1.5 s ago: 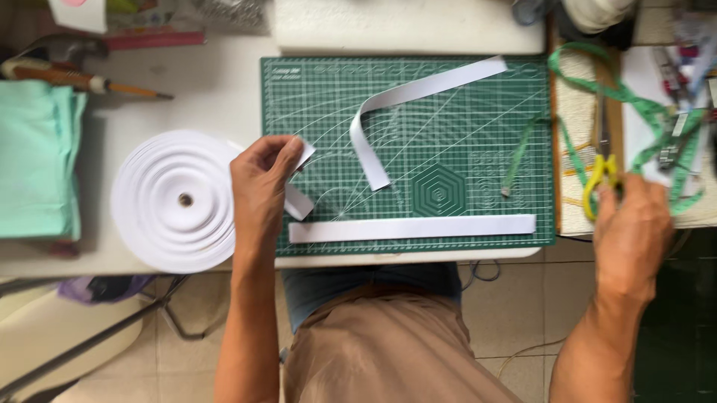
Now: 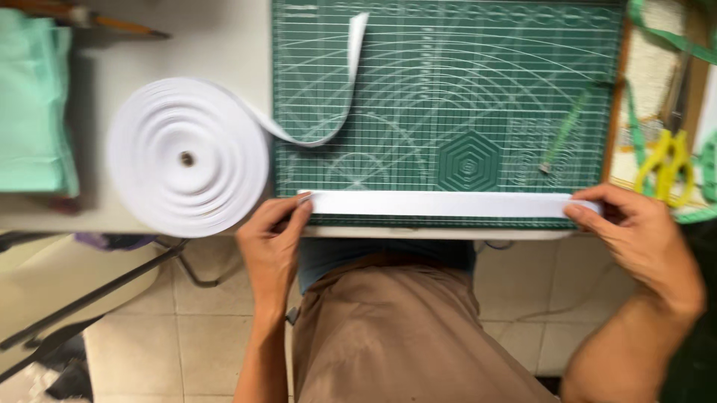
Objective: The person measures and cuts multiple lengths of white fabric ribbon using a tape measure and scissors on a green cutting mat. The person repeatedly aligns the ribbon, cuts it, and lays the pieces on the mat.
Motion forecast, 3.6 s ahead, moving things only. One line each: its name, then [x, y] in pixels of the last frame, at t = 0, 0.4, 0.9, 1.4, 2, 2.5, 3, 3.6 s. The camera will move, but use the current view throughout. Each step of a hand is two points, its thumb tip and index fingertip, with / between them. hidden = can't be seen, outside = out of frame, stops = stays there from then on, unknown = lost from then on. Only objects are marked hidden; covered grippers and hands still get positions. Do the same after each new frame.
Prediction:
cut white ribbon strip: [448, 204] [431, 210] [428, 206] [452, 198] [436, 204] stops
roll of white ribbon: [187, 159] [187, 159] [187, 159] [187, 159] [188, 171] [192, 168] [183, 166] [172, 177]
left hand: [307, 204]/[305, 197] [306, 208]/[301, 198] [308, 206]/[302, 195] [319, 195]/[309, 181] [314, 154]/[309, 141] [286, 120]/[279, 89] [269, 125]/[272, 92] [269, 26]/[266, 40]
right hand: [573, 212]/[574, 205] [559, 219]/[568, 207] [557, 210]/[571, 200] [568, 200]/[578, 195] [470, 131]/[470, 110] [429, 84]/[428, 75] [524, 100]/[521, 106] [564, 64]/[563, 63]

